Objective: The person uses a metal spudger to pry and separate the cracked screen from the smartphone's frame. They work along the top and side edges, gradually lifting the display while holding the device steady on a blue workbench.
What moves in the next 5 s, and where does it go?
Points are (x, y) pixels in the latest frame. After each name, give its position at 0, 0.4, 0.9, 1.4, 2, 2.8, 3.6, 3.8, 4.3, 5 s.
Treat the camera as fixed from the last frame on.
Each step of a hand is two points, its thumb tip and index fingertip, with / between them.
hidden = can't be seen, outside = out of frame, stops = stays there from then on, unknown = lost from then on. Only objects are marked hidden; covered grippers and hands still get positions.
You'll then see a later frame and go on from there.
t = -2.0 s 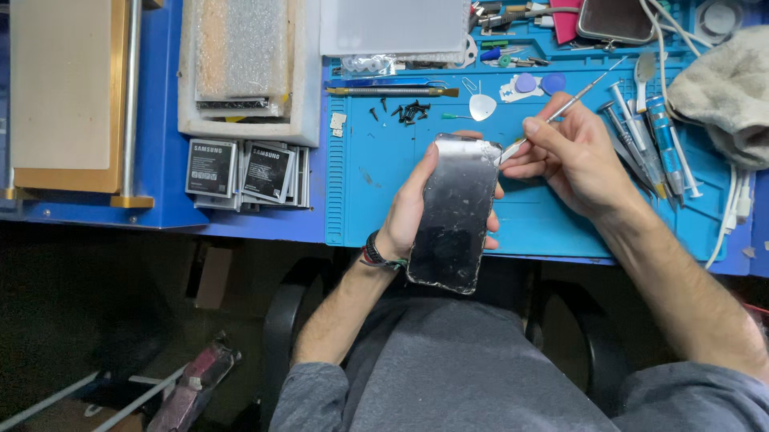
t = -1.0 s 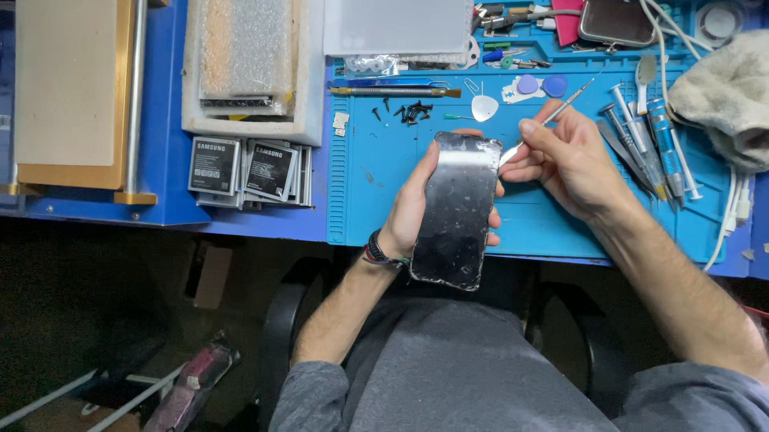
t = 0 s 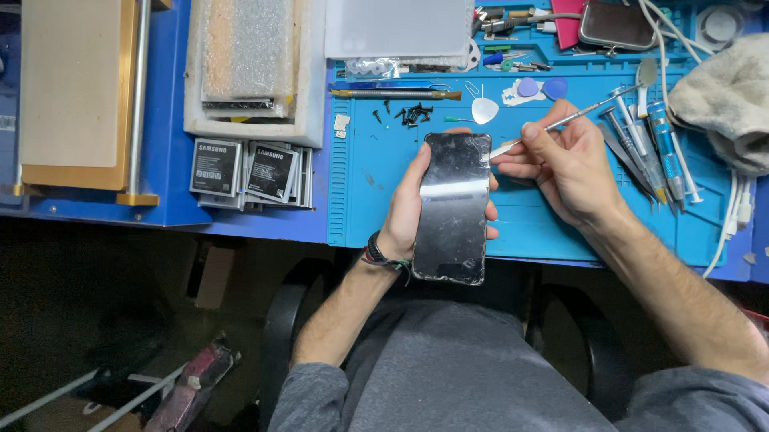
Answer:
left hand: (429, 148)/(474, 135) (432, 148)/(483, 139) (437, 154)/(485, 142) (437, 154)/(487, 144) (439, 148)/(491, 140) (442, 152)/(494, 145) stops

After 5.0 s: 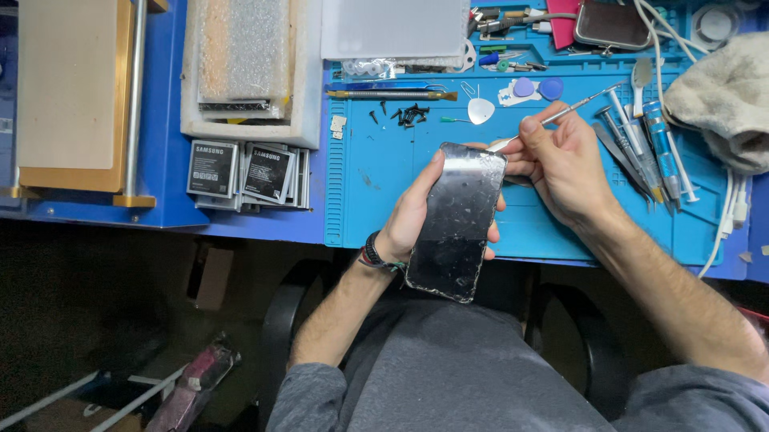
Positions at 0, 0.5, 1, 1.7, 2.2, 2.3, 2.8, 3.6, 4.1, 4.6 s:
left hand: (443, 152)/(490, 152) (451, 146)/(503, 177) (447, 152)/(507, 170) (445, 154)/(492, 149) (449, 157)/(496, 153) (453, 156)/(498, 153) (452, 154)/(505, 167) (449, 152)/(499, 160) (452, 159)/(499, 162) (455, 164)/(493, 160)

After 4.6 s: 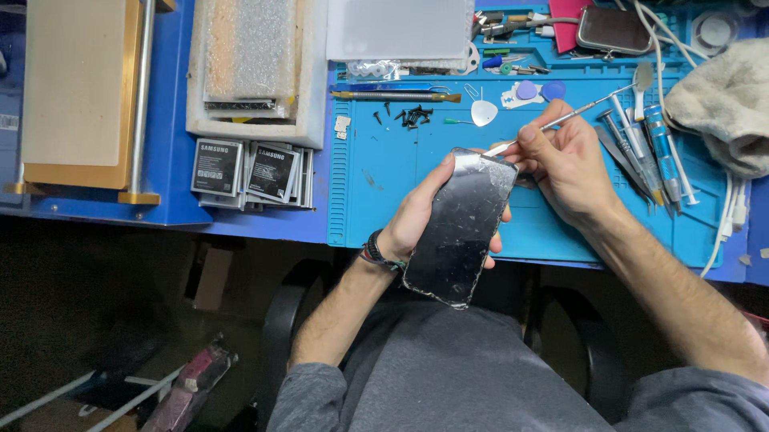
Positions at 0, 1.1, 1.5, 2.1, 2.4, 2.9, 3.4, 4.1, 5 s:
black smartphone with cracked screen: (460, 228) (458, 226) (462, 223) (462, 226) (460, 225) (454, 209) stops
left hand: (458, 165)/(496, 161) (452, 158)/(494, 153) (458, 159)/(500, 160) (460, 160)/(501, 158) (458, 154)/(507, 178) (431, 136)/(496, 175) (427, 149)/(492, 179) (426, 153)/(491, 179) (423, 139)/(495, 161)

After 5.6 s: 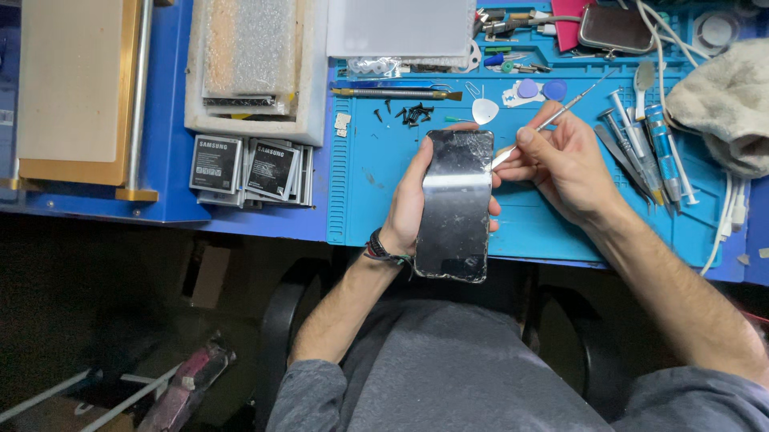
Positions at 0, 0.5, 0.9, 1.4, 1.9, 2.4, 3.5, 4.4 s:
left hand: (430, 141)/(479, 134) (431, 137)/(489, 148) (425, 141)/(475, 132) (429, 141)/(475, 127) (429, 144)/(478, 132) (429, 138)/(477, 130) (427, 139)/(477, 127) (415, 132)/(489, 144)

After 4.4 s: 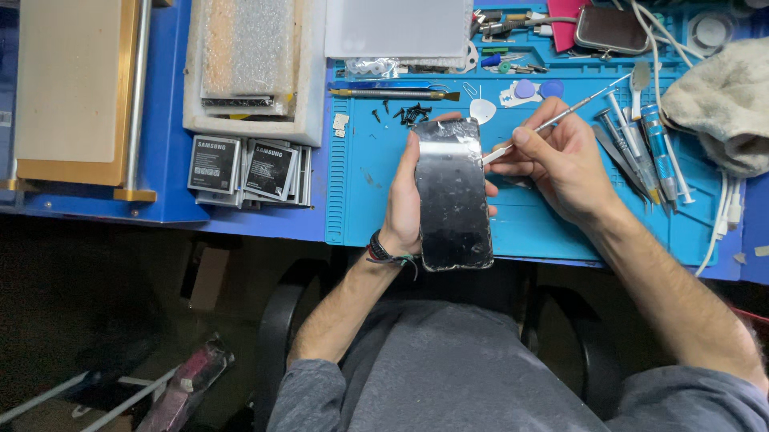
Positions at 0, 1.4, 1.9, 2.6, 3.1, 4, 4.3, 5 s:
thin metal spudger: (556, 118) (539, 121) (550, 119) (554, 117) stops
left hand: (413, 132)/(487, 144) (417, 135)/(455, 115) (420, 135)/(459, 118) (421, 135)/(460, 117) (421, 135)/(457, 116) (421, 134)/(462, 121) stops

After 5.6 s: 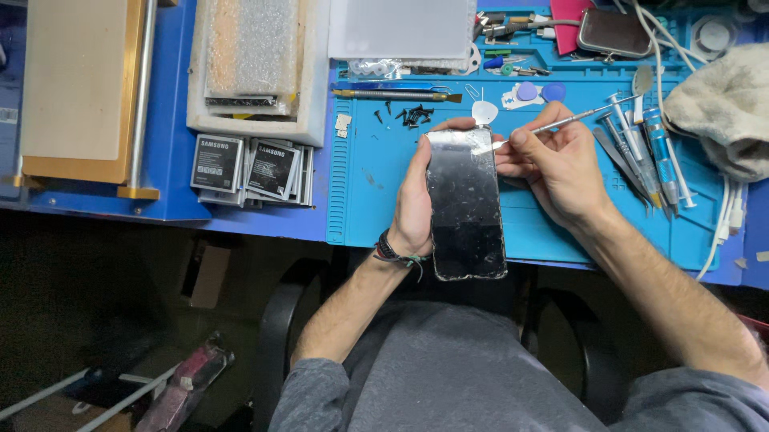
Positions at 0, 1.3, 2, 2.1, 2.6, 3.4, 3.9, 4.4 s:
thin metal spudger: (561, 122) (560, 124) (559, 123) (555, 123) (556, 115) (561, 116) (564, 115) (535, 120)
left hand: (429, 134)/(473, 122) (429, 133)/(482, 121) (443, 144)/(496, 135) (449, 145)/(500, 138) (458, 146)/(506, 135) (463, 147)/(510, 132) (446, 145)/(486, 121) (440, 143)/(474, 120)
right hand: (514, 130)/(521, 132) (520, 125)/(526, 128) (514, 135)/(521, 136) (510, 138)/(517, 138) (517, 127)/(520, 130) (518, 126)/(524, 128) (536, 114)/(539, 119) (506, 147)/(501, 125)

